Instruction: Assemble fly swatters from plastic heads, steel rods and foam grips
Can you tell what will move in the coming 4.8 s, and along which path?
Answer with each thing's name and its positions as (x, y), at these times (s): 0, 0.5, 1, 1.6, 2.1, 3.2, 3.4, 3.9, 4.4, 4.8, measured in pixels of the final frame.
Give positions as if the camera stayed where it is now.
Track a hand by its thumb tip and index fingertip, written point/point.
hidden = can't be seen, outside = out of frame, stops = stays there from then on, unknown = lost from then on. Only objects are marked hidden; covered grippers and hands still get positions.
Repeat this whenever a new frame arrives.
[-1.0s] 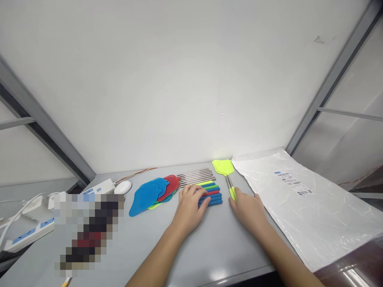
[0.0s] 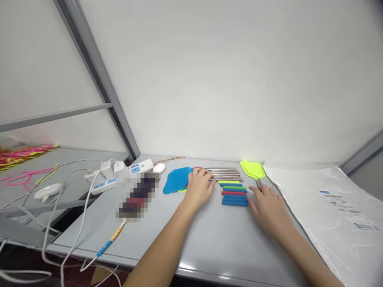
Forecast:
steel rod: hidden hidden (217, 169) (216, 170) (215, 168) (230, 182) (231, 182) (230, 178) (220, 182) (217, 183)
left hand: (215, 180)/(215, 179) (211, 180)/(212, 179) (218, 182)/(219, 182) (217, 181)/(217, 181) (194, 170)/(194, 169) (215, 177)/(217, 179) (215, 178)/(216, 180) (225, 180)/(219, 182) (216, 183)/(210, 187) (215, 182)/(210, 186)
right hand: (251, 198)/(250, 188) (226, 168)/(224, 168) (219, 166)/(220, 166) (218, 167)/(219, 168) (219, 167)/(219, 169) (246, 191)/(247, 187) (248, 187)/(252, 195) (245, 193)/(244, 195) (236, 205)/(238, 205) (236, 197)/(234, 196)

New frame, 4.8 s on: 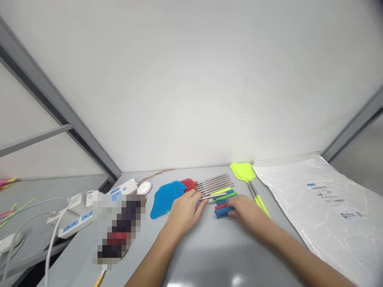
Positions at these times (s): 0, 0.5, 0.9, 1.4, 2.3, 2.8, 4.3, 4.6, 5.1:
blue foam grip: (225, 210) (238, 191) (239, 195) (235, 201) (239, 200) (237, 201) (230, 193) (230, 200) (228, 206)
left hand: (205, 199)/(201, 203) (207, 198)/(204, 200) (208, 201)/(204, 202) (218, 210)/(212, 202) (210, 202)/(208, 207) (213, 203)/(211, 211) (204, 196)/(205, 197) (212, 204)/(217, 204) (218, 211)/(221, 213)
right hand: (230, 212)/(228, 209) (243, 192)/(240, 193) (242, 197)/(239, 196) (234, 205)/(233, 201) (239, 204)/(239, 201) (236, 203)/(238, 203) (245, 191)/(252, 202) (241, 197)/(246, 208) (227, 212)/(227, 210)

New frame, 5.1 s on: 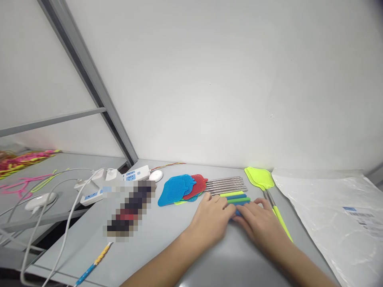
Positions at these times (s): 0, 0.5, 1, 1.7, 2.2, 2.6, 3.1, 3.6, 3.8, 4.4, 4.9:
steel rod: hidden hidden hidden (229, 204) (228, 209) (227, 212) (226, 210) (227, 207) (228, 206) (230, 210) (231, 212)
blue foam grip: (239, 210) (238, 212) (238, 211) (251, 213) (250, 218) (248, 220) (248, 216) (250, 216) (250, 213) (250, 210) (252, 210)
blue plastic swatter head: (174, 189) (174, 189) (174, 189) (184, 187) (183, 189) (184, 197) (196, 211) (197, 221) (200, 223) (197, 228) (197, 229)
left hand: (227, 212)/(230, 215) (226, 211)/(229, 214) (226, 209)/(228, 213) (190, 180)/(190, 176) (189, 189)/(189, 190) (197, 197)/(197, 196) (210, 204)/(211, 204) (211, 205)/(211, 205) (213, 203)/(213, 203) (217, 212)/(215, 211) (220, 203)/(218, 207)
right hand: (237, 215)/(237, 213) (241, 213)/(241, 213) (241, 214)/(244, 222) (245, 216)/(241, 214) (244, 224)/(241, 217) (241, 223)/(237, 216) (243, 217)/(240, 214) (244, 217)/(239, 212) (245, 215)/(239, 210) (251, 210)/(244, 209) (254, 207)/(245, 208)

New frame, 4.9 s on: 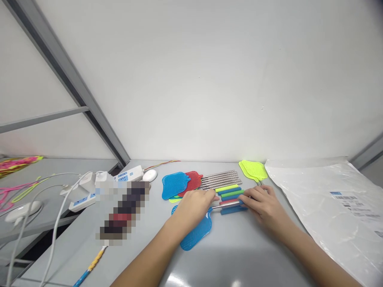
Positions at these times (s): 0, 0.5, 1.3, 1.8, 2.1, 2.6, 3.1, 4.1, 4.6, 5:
steel rod: (226, 206) (223, 210) (234, 185) (221, 194) (223, 196) (224, 196) (223, 195) (215, 193) (217, 196) (214, 193)
blue foam grip: (246, 203) (242, 206) (254, 192) (243, 207) (242, 209) (243, 211) (243, 209) (238, 213) (234, 216) (237, 214)
blue plastic swatter head: (193, 226) (188, 223) (200, 175) (189, 178) (192, 177) (193, 177) (192, 177) (187, 170) (191, 167) (187, 168)
left hand: (215, 198)/(213, 202) (212, 189)/(212, 194) (158, 170)/(175, 167) (201, 182)/(211, 180) (206, 183)/(215, 183) (209, 185)/(218, 188) (214, 187)/(222, 189) (204, 181)/(217, 184) (210, 184)/(222, 185) (207, 182)/(217, 183)
right hand: (248, 200)/(239, 201) (242, 207)/(235, 205) (251, 194)/(246, 190) (238, 206)/(234, 201) (237, 209)/(230, 207) (236, 210)/(231, 211) (236, 209)/(230, 204) (235, 213)/(227, 209) (231, 220)/(228, 223) (233, 216)/(226, 214)

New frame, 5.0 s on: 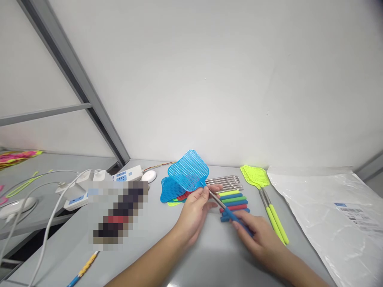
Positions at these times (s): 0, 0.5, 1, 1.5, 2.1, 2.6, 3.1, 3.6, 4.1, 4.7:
steel rod: (215, 199) (214, 197) (216, 197) (213, 192) (214, 193) (215, 195) (216, 192) (213, 191) (211, 190) (207, 188)
blue foam grip: (239, 222) (237, 221) (241, 220) (240, 214) (240, 216) (243, 216) (245, 215) (241, 215) (241, 213) (238, 211)
blue plastic swatter head: (189, 171) (183, 170) (187, 171) (182, 166) (181, 170) (182, 169) (182, 169) (178, 165) (176, 163) (168, 162)
left hand: (209, 187)/(220, 189) (205, 184)/(214, 188) (207, 185)/(217, 186) (204, 181)/(212, 185) (203, 181)/(211, 185) (207, 185)/(215, 187) (208, 186)/(215, 186) (205, 182)/(212, 183) (203, 181)/(210, 181) (198, 177)/(205, 179)
right hand: (235, 225)/(227, 222) (237, 224)/(230, 215) (238, 222)/(231, 213) (240, 219)/(233, 212) (238, 218)/(233, 211) (238, 217)/(232, 214) (240, 216)/(238, 212) (238, 217)/(228, 210) (240, 215)/(230, 210) (240, 217)/(230, 213)

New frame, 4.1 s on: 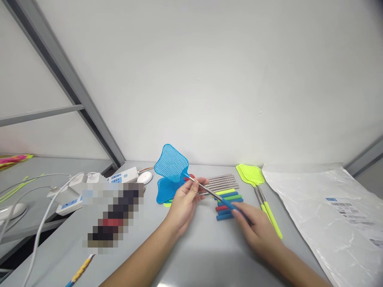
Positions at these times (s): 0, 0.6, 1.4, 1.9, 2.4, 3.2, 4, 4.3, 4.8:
steel rod: (206, 189) (202, 187) (199, 185) (198, 185) (196, 184) (197, 184) (203, 193) (204, 194) (200, 188)
blue foam grip: (236, 210) (233, 209) (234, 210) (234, 211) (237, 212) (238, 211) (246, 209) stops
blue plastic swatter head: (171, 163) (164, 163) (156, 158) (153, 157) (151, 158) (148, 157) (146, 178) (148, 180) (141, 172)
left hand: (198, 180)/(205, 180) (193, 177)/(201, 178) (190, 175)/(197, 176) (190, 175)/(199, 179) (196, 179)/(206, 182) (196, 179)/(206, 182) (219, 196)/(226, 195) (217, 194)/(226, 195) (207, 188)/(217, 188)
right hand: (235, 213)/(226, 208) (235, 214)/(225, 211) (235, 214)/(225, 209) (234, 216)/(224, 209) (236, 216)/(225, 210) (237, 215)/(227, 210) (239, 209)/(234, 203) (240, 208)/(234, 202) (240, 205)/(235, 201)

